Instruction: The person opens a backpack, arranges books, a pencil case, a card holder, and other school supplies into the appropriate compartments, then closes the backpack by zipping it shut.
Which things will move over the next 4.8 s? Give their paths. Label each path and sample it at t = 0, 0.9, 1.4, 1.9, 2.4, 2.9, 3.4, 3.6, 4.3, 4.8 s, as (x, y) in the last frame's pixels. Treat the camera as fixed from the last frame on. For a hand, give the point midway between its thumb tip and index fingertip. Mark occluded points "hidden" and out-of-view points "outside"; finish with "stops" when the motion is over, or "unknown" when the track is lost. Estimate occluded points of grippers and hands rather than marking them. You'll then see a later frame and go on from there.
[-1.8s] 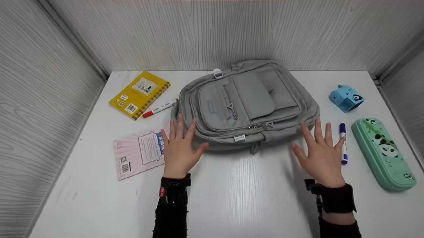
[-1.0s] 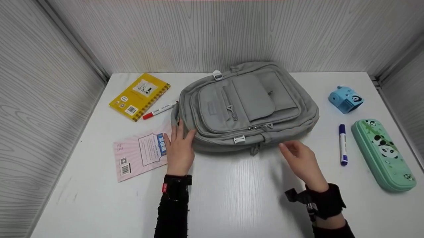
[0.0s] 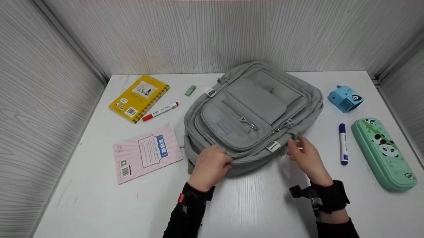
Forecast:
gray backpack: (252, 116) (256, 125) (256, 126) (257, 126) (257, 126) (257, 126) stops
left hand: (229, 162) (278, 188) (265, 175) (229, 169) (233, 170) (233, 170) (236, 168) (237, 168) (238, 163) (251, 171)
right hand: (291, 134) (304, 127) (311, 126) (308, 127) (306, 140) (304, 155) (289, 177) (279, 180) (251, 177) (253, 180)

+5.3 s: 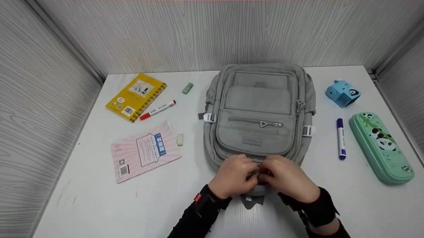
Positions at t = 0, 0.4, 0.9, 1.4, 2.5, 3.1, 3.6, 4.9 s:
gray backpack: (258, 122) (258, 123) (260, 123) (264, 123) (266, 125) (268, 125) stops
left hand: (251, 171) (244, 171) (219, 159) (205, 146) (204, 133) (203, 110) (181, 123) (120, 167)
right hand: (258, 172) (259, 173) (271, 170) (284, 163) (269, 164) (281, 153) (288, 147) (289, 142)

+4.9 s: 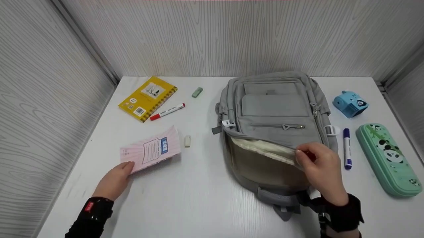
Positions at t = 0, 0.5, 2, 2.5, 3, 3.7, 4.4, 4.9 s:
yellow notebook: (148, 99) (148, 99) (148, 99) (148, 99) (148, 99) (148, 99) (148, 97) (144, 107)
left hand: (129, 164) (124, 156) (254, 131) unknown

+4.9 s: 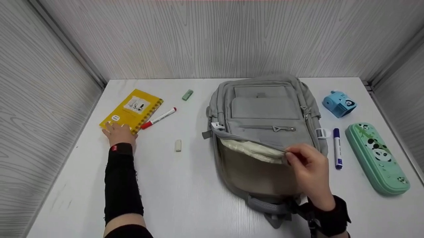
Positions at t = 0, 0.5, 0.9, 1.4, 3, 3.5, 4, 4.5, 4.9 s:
yellow notebook: (132, 112) (130, 119) (126, 121) (118, 119) hidden hidden hidden hidden hidden
left hand: (131, 129) (129, 138) (116, 135) (98, 131) (241, 142) unknown
right hand: (282, 149) (282, 149) (283, 149) (282, 148) (282, 150) (282, 152) (281, 150) (278, 158) (270, 174)

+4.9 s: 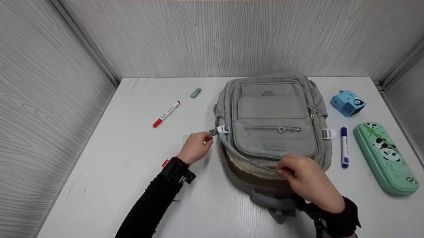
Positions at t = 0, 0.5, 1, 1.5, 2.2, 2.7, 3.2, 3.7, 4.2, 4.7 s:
gray backpack: (272, 132) (272, 132) (271, 131) (270, 133) (258, 134) (253, 128) (250, 122) stops
left hand: (211, 138) (213, 129) (213, 130) (211, 138) (210, 158) (225, 172) (240, 172) (241, 171) (231, 155) (234, 156)
right hand: (274, 168) (269, 179) (264, 184) (264, 185) (273, 179) (290, 162) (292, 140) (268, 157) (241, 171) (244, 165)

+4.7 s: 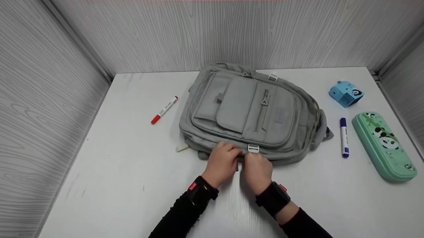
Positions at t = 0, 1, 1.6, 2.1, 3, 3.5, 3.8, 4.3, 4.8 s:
gray backpack: (250, 114) (247, 114) (243, 112) (243, 112) (241, 112) (240, 116) stops
left hand: (237, 150) (225, 143) (209, 136) (250, 148) (271, 159) (253, 167) (240, 167) (223, 158) (231, 156)
right hand: (246, 159) (291, 165) (299, 159) (294, 156) (292, 155) (307, 147) (311, 142) (309, 146) (304, 149)

